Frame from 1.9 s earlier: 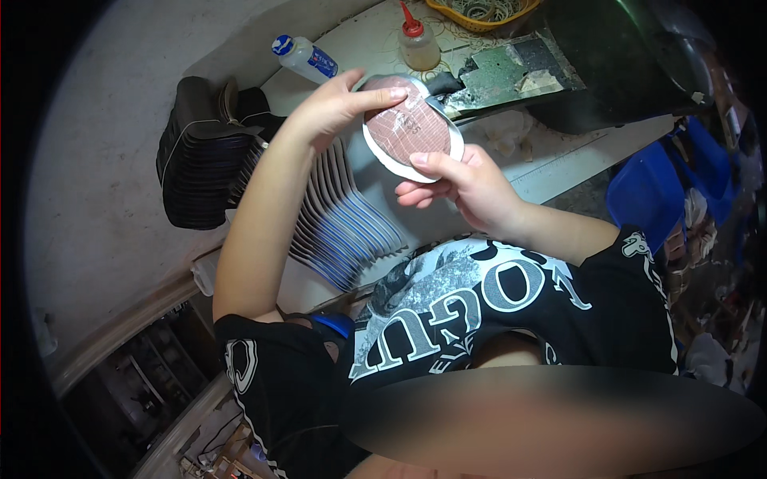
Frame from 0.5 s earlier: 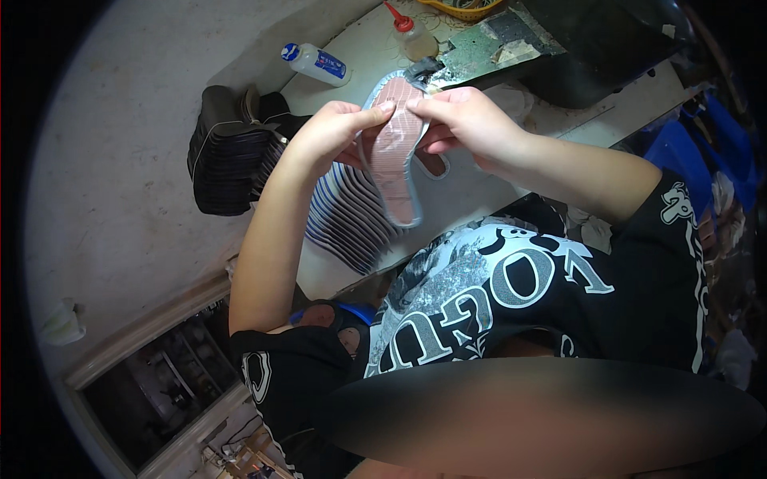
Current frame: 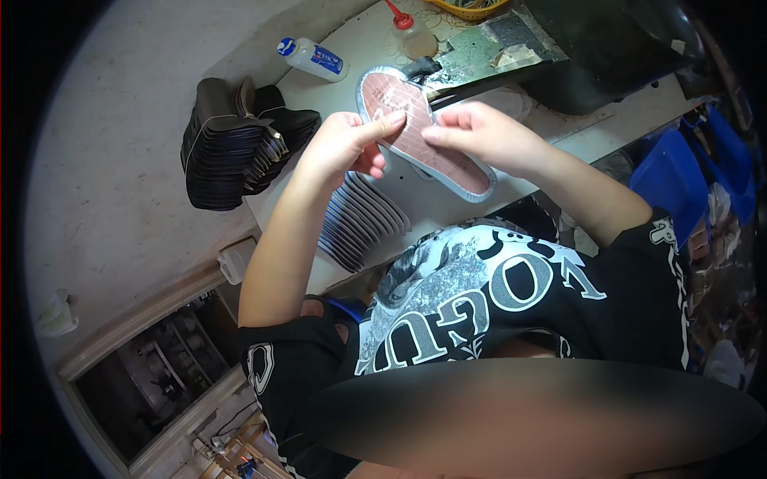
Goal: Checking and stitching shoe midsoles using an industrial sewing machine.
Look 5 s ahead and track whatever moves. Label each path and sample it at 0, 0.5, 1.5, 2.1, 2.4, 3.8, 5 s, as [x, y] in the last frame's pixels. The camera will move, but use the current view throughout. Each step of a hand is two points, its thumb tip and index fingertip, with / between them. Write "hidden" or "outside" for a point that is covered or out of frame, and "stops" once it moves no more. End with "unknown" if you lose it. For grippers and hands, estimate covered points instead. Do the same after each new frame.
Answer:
pink midsole with pale edge binding: [419, 134] [410, 114] [361, 179] [365, 171] [349, 163] [408, 116] [378, 160]
left hand: [403, 116]/[390, 147] [375, 76]/[364, 110] [367, 175]/[367, 147] [371, 170]/[375, 146] [372, 164]/[376, 149] [373, 75]/[371, 76] unknown
right hand: [428, 143]/[422, 149] [449, 133]/[444, 155] [411, 175]/[409, 160] [414, 172]/[415, 163] [398, 164]/[404, 154] [452, 147]/[442, 162] [389, 185]/[388, 184]

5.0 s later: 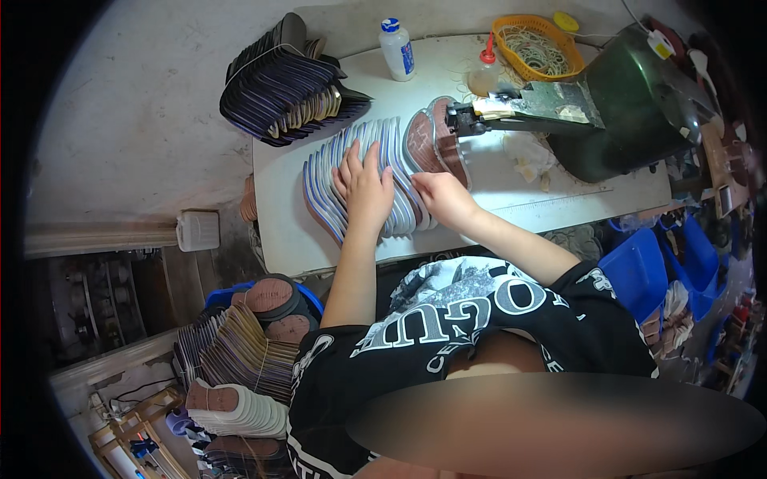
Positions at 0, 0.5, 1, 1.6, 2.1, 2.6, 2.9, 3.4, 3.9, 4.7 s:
pink midsole with pale edge binding: [410, 180] [412, 173] [413, 176] [455, 182] [449, 147] [447, 147] [451, 147] [477, 132] [464, 106] [463, 107]
right hand: [417, 186]/[413, 186] [422, 188]/[431, 189] [450, 219]/[455, 210] [457, 202]/[446, 180] [464, 178]/[457, 173] [463, 172]/[468, 189] [469, 170]/[458, 179] [499, 180]/[481, 182] [487, 124]/[458, 134] [489, 116]/[456, 120]

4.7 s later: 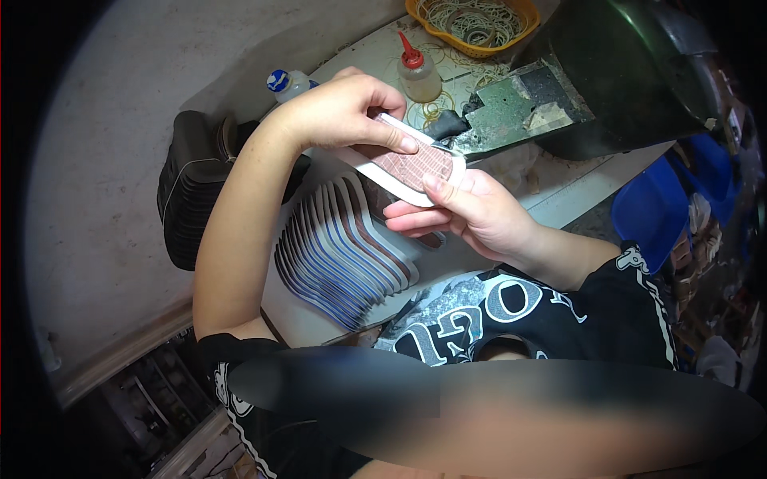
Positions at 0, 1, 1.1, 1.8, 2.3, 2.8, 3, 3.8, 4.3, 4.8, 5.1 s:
pink midsole with pale edge binding: [401, 162] [373, 199] [371, 206] [439, 201] [408, 171] [403, 156] [396, 155] [386, 201] [377, 192] [431, 211] [438, 198]
left hand: [409, 149]/[375, 131] [399, 157]/[388, 175] [398, 158]/[392, 176] [407, 122]/[386, 166] [401, 144]/[396, 136] [399, 136]/[379, 107] [402, 145]/[400, 122] [410, 168]/[394, 178] [396, 155]/[383, 166] [421, 153]/[404, 197] [424, 171]/[402, 203]
right hand: [435, 172]/[399, 184] [431, 151]/[406, 175] [428, 154]/[408, 177] [467, 251]/[452, 250] [435, 172]/[420, 182] [437, 173]/[418, 189] [438, 160]/[415, 180] [431, 160]/[410, 174] [422, 152]/[401, 167] [441, 219]/[433, 215] [453, 197]/[443, 198]

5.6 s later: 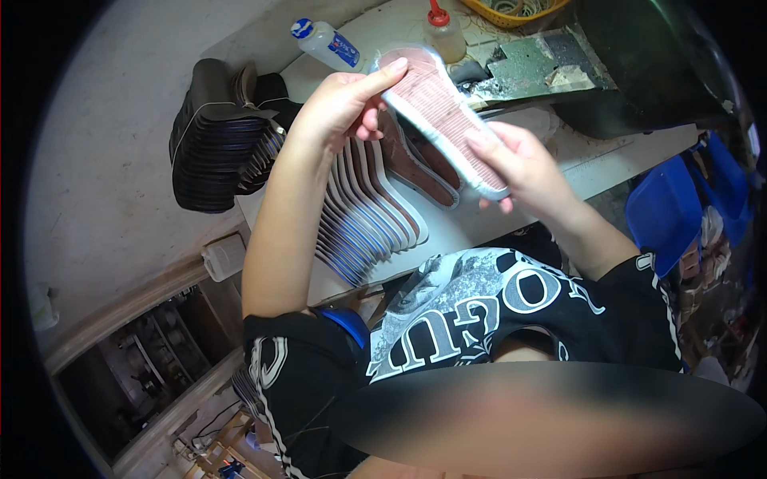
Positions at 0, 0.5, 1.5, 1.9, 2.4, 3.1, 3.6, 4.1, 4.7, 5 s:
pink midsole with pale edge binding: [439, 120] [416, 147] hidden hidden hidden [433, 176] stops
pink midsole with pale edge binding: [389, 194] [389, 194] [397, 204] [428, 195] [435, 157] [442, 110] [431, 111] [423, 108] [382, 128] [384, 161]
left hand: [404, 68]/[388, 108] [388, 171]/[366, 170] [344, 174]/[350, 148] [408, 157]/[409, 129] [391, 96]/[389, 90] [404, 40]/[408, 49] [425, 107]/[414, 79] [426, 103]/[411, 82] [426, 100]/[407, 108] [435, 105]/[418, 124]
right hand: [470, 146]/[460, 167] [447, 186]/[459, 171] [457, 209]/[415, 197] [453, 225]/[445, 219] [453, 119]/[442, 136] [475, 144]/[455, 159] [458, 109]/[430, 124] [453, 116]/[428, 135] [458, 94]/[430, 116] [459, 95]/[436, 109]

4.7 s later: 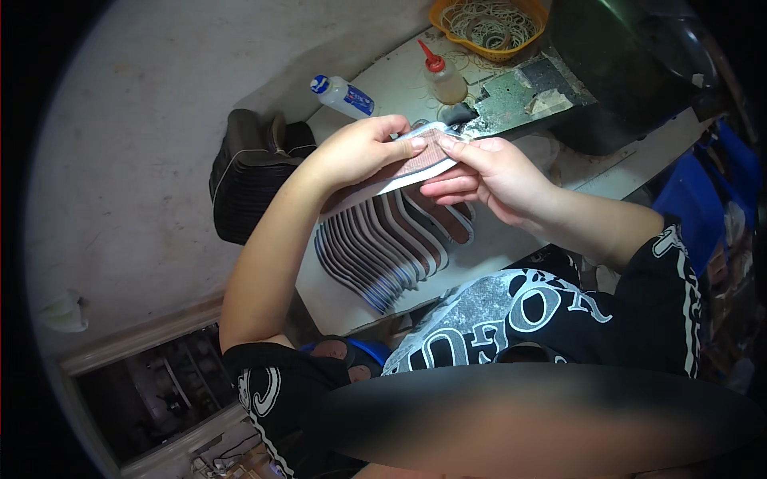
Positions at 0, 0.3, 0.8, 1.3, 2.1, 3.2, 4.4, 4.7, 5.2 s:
pink midsole with pale edge binding: [389, 174] [393, 201] [453, 197] [443, 169] [434, 156] [414, 191] [396, 216] [424, 198] [399, 191]
white plastic bottle with blue label and cap: [344, 98] [344, 98] [344, 98] [344, 98] [344, 98] [344, 98] [344, 98] [343, 95] [384, 36]
left hand: [424, 145]/[410, 154] [433, 148]/[422, 167] [433, 132]/[426, 169] [401, 108]/[385, 144] [419, 132]/[390, 105] [424, 152]/[412, 172] [316, 137]/[347, 155] [346, 113]/[341, 116] [364, 127]/[359, 113]
right hand: [448, 137]/[428, 159] [450, 137]/[433, 152] [463, 181]/[447, 188] [465, 178]/[450, 185] [446, 184]/[431, 192] [444, 143]/[430, 163] [456, 248]/[462, 262] [458, 236]/[464, 243] [448, 227]/[446, 208]

